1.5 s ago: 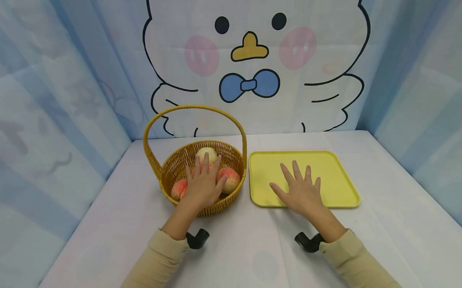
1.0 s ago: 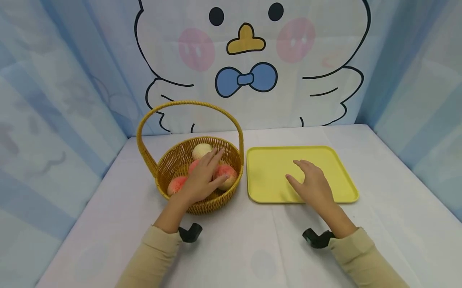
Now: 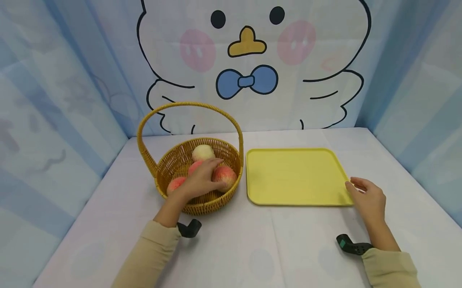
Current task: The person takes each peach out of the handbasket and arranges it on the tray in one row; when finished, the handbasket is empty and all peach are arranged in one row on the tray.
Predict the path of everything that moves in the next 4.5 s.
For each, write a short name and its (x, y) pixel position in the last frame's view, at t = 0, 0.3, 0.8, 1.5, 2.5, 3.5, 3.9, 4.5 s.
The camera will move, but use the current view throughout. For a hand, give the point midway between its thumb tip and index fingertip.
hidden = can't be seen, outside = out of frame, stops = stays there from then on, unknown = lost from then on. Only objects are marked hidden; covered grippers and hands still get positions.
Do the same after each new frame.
speckled pink and cream peach: (225, 178) (225, 178) (226, 178) (225, 179) (225, 170) (269, 175) (276, 186) (276, 186)
left hand: (227, 171) (227, 174) (227, 176) (228, 179) (227, 170) (270, 176) (278, 186) (280, 184)
right hand: (349, 179) (354, 183) (355, 190) stops

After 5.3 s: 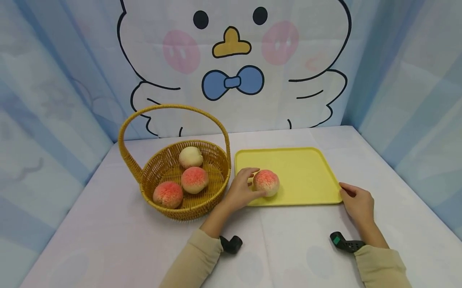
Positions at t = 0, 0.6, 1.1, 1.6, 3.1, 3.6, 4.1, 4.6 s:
speckled pink and cream peach: (266, 183) (272, 180) (286, 178) (302, 174) (321, 168) stops
left hand: (264, 180) (270, 177) (285, 175) (300, 172) (317, 166) (317, 167) (305, 166) (273, 165)

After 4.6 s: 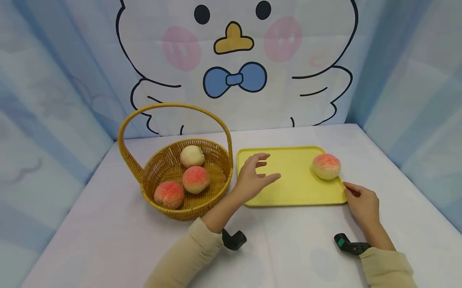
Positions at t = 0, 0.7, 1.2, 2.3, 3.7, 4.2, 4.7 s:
pink peach: (196, 179) (196, 179) (196, 179) (198, 178) (199, 170) (217, 168) (261, 174)
left hand: (276, 165) (230, 166) (204, 159) (202, 172) (205, 170) (224, 168) (265, 174)

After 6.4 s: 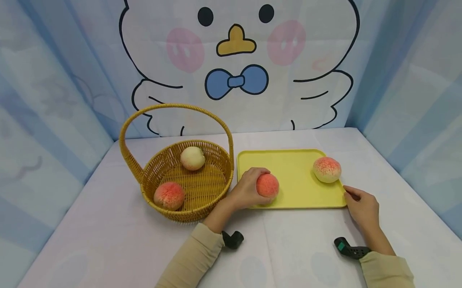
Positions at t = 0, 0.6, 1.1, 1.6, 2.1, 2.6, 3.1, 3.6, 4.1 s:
pink peach: (267, 186) (270, 188) (271, 191) (272, 192) (272, 191) (277, 189) (287, 183) (297, 178) (302, 174)
left hand: (272, 186) (276, 187) (277, 191) (277, 193) (275, 192) (280, 190) (290, 184) (299, 179) (304, 174)

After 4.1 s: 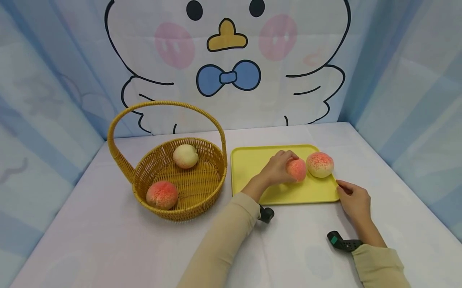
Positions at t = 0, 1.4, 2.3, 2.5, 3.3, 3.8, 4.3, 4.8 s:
left hand: (298, 170) (277, 184) (215, 190) (208, 185) (185, 177) (175, 182) (174, 186) (174, 190)

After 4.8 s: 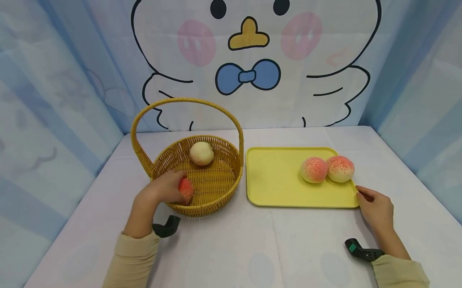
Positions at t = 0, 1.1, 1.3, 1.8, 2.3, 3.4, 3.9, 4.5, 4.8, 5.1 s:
reddish peach: (182, 190) (209, 174) (227, 178) (262, 173) (272, 178) (270, 185) (267, 189) (269, 189) (274, 185) (279, 181)
left hand: (190, 187) (217, 172) (234, 176) (265, 171) (275, 175) (275, 185) (270, 186) (269, 186) (275, 183) (279, 178)

